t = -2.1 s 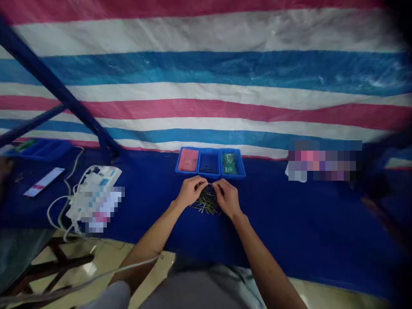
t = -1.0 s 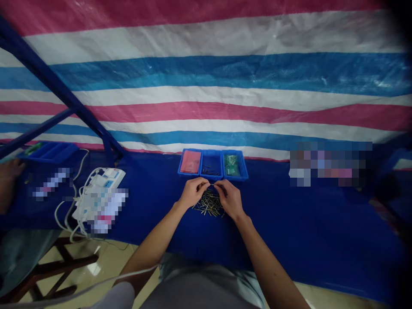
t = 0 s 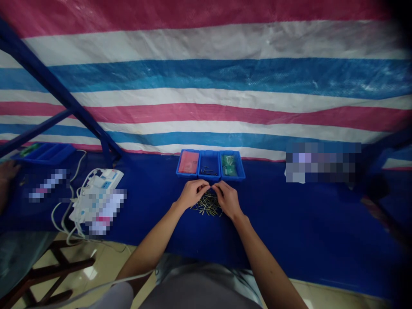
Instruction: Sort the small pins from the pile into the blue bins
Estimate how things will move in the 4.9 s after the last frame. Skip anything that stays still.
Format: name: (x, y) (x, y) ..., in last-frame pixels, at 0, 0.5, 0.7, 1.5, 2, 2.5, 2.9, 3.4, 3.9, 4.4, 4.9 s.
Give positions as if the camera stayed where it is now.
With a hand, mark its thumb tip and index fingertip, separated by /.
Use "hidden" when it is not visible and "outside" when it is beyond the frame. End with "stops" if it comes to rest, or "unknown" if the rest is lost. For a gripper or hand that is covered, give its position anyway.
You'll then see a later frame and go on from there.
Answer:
small metal pin: (210, 186) (210, 185) (210, 186) (211, 187) (212, 187) (212, 185) (202, 172) hidden hidden hidden hidden
left hand: (210, 187)/(210, 188) (209, 186)/(209, 188) (210, 187)/(210, 187) (209, 187)/(211, 189) (210, 187)/(211, 189) (209, 186)/(209, 188) (199, 177)/(199, 177) (204, 180)/(203, 181) stops
right hand: (214, 187)/(212, 189) (214, 187)/(210, 187) (213, 188)/(209, 185) (214, 188)/(215, 195) (216, 185)/(220, 197) (216, 185)/(213, 187) (226, 180)/(224, 181) (222, 186)/(220, 186) (221, 190)/(221, 192) stops

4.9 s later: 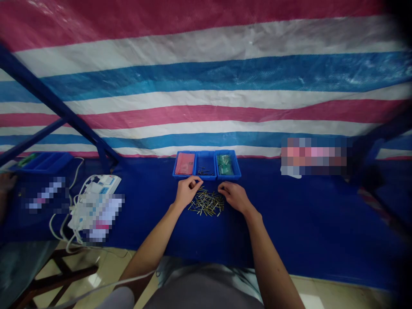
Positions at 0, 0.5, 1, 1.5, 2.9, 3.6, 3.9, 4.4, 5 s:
left hand: (202, 182)/(202, 183) (202, 182)/(202, 183) (207, 188)/(207, 187) (206, 189)/(207, 190) stops
right hand: (220, 190)/(219, 192) (217, 191)/(215, 192) (212, 188)/(210, 189) (210, 189)/(207, 186) (209, 189)/(207, 188) (210, 188)/(207, 188) (210, 189)/(208, 189) (210, 188)/(211, 195) (209, 191)/(205, 188)

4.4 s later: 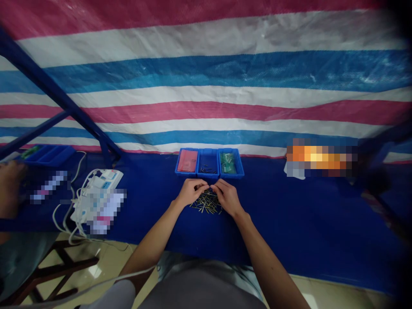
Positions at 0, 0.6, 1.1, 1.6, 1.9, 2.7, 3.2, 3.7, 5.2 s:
small metal pin: (210, 186) (209, 187) (211, 186) (211, 185) (210, 184) (200, 173) hidden hidden hidden
left hand: (209, 186)/(208, 189) (209, 187)/(209, 190) (209, 186)/(210, 189) (208, 185)/(210, 188) (207, 184)/(209, 186) (199, 175)/(198, 174) (205, 180)/(205, 180) (210, 188)/(210, 186) (209, 186)/(210, 185)
right hand: (213, 186)/(213, 193) (211, 188)/(207, 185) (213, 185)/(216, 194) (214, 185)/(213, 190) (214, 185)/(212, 185) (219, 183)/(217, 184) (216, 186)/(214, 187) (216, 185)/(213, 184) (213, 187)/(209, 185)

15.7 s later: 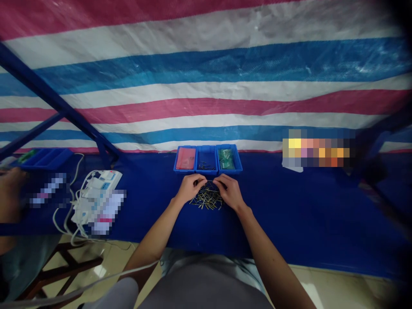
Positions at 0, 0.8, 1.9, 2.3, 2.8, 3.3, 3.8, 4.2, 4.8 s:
small metal pin: (210, 180) (209, 182) (200, 171) hidden hidden hidden hidden hidden hidden
left hand: (207, 181)/(206, 182) (208, 183)/(208, 185) (199, 173)/(199, 169) (208, 182)/(209, 180) stops
right hand: (215, 181)/(212, 184) (211, 184)/(208, 183) (212, 183)/(212, 184) (212, 183)/(212, 183) (213, 184)/(213, 185) (220, 182)/(217, 182) (220, 187)/(219, 188) stops

